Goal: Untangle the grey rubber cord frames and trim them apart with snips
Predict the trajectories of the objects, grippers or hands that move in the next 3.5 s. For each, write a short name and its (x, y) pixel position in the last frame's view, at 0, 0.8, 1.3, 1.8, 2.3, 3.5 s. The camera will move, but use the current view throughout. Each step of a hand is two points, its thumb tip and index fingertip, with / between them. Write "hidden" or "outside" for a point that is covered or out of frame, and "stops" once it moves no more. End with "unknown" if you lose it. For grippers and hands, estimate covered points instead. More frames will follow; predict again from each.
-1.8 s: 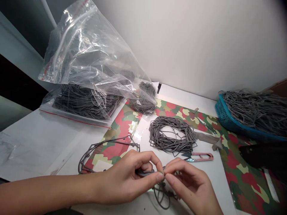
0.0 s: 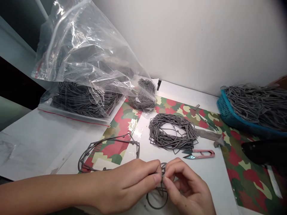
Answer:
bunch of grey rubber cord frames: (160, 186) (165, 181) (164, 184) (164, 185) (163, 186) (159, 186)
pink-handled thread snips: (200, 154) (204, 168) (208, 182) (204, 175) (205, 168) (173, 187)
left hand: (164, 178)/(151, 191) (159, 174)/(146, 185) (161, 176)/(148, 187) (162, 178)/(148, 189) (161, 176)/(150, 190) (151, 184)/(152, 197)
right hand: (161, 178)/(164, 183) (210, 172)/(208, 169) (216, 188)/(209, 174) (207, 183)/(203, 182) (206, 161)/(188, 159) (172, 194)/(169, 175)

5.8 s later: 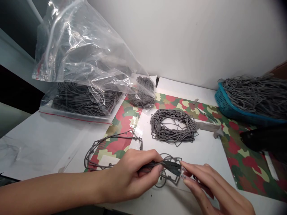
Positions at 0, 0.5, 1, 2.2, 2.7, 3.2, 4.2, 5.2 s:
bunch of grey rubber cord frames: (165, 170) (165, 170) (166, 170) (172, 166) (173, 166) (171, 165) (183, 160) (170, 166)
left hand: (159, 168)/(161, 176) (160, 168)/(162, 175) (161, 169)/(160, 177) (166, 161)/(163, 164) (168, 166)/(162, 166) (170, 163)/(159, 169) (170, 160)/(165, 168) (169, 157)/(166, 170)

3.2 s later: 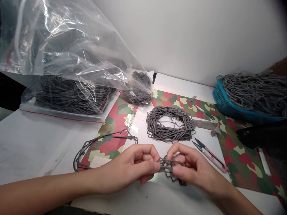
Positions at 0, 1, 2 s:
bunch of grey rubber cord frames: (167, 167) (180, 162) (166, 168)
left hand: (166, 166)/(155, 172) (166, 163)/(161, 170) (165, 159)/(162, 172)
right hand: (171, 170)/(170, 168) (214, 149)/(217, 158) (162, 177)/(161, 154)

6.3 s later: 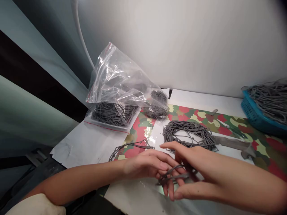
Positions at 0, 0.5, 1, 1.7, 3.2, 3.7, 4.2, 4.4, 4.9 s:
bunch of grey rubber cord frames: (177, 175) (186, 185) (184, 182) (182, 174) (193, 179) (193, 178) (180, 179) (172, 184) (180, 178)
left hand: (167, 169)/(184, 176) (181, 192)/(173, 200) (174, 184)/(167, 197) (173, 170)/(175, 181) (174, 171)/(185, 185) (171, 210)/(190, 187) (164, 159)/(190, 181) (162, 153)/(188, 177) (168, 159)/(191, 168)
right hand: (173, 197)/(169, 172) (199, 183)/(207, 193) (196, 179)/(210, 192) (188, 174)/(201, 183) unknown

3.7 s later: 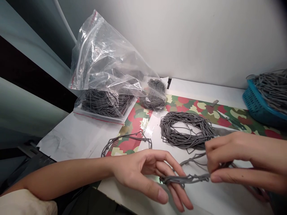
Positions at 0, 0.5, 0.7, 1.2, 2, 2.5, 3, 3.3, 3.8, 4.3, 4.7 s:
bunch of grey rubber cord frames: (192, 172) (174, 173) (165, 177) (174, 171) hidden (108, 171) (119, 168) (119, 187) (118, 191) stops
left hand: (168, 207)/(189, 184) (161, 153)/(190, 176) (158, 147)/(187, 172) (165, 154)/(190, 162) (91, 173)/(103, 133) (119, 140)/(129, 133) (120, 161)/(117, 168) (146, 157)/(140, 163) (167, 147)/(160, 154) (159, 143)/(161, 151) (163, 143)/(165, 147)

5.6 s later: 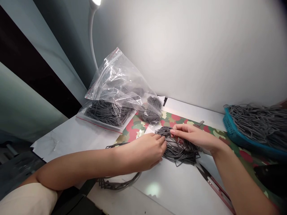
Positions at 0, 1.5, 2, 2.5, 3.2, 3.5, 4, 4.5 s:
bunch of grey rubber cord frames: (167, 134) (182, 200) (166, 199) (165, 191) (168, 196) (170, 197) (170, 200) (170, 200)
left hand: (162, 159)/(164, 149) (183, 141)/(189, 155) (173, 189)/(169, 199) (169, 175)/(159, 182) (167, 189)/(158, 191) (164, 198)/(154, 195) (159, 202)/(151, 195) (166, 196)/(157, 196)
right hand: (170, 130)/(176, 137) (202, 207)/(208, 209) (181, 185)/(182, 190) (187, 191)/(186, 196) (181, 208)/(174, 201) (172, 194)/(173, 196) (173, 203)/(180, 207) outside/(170, 203)

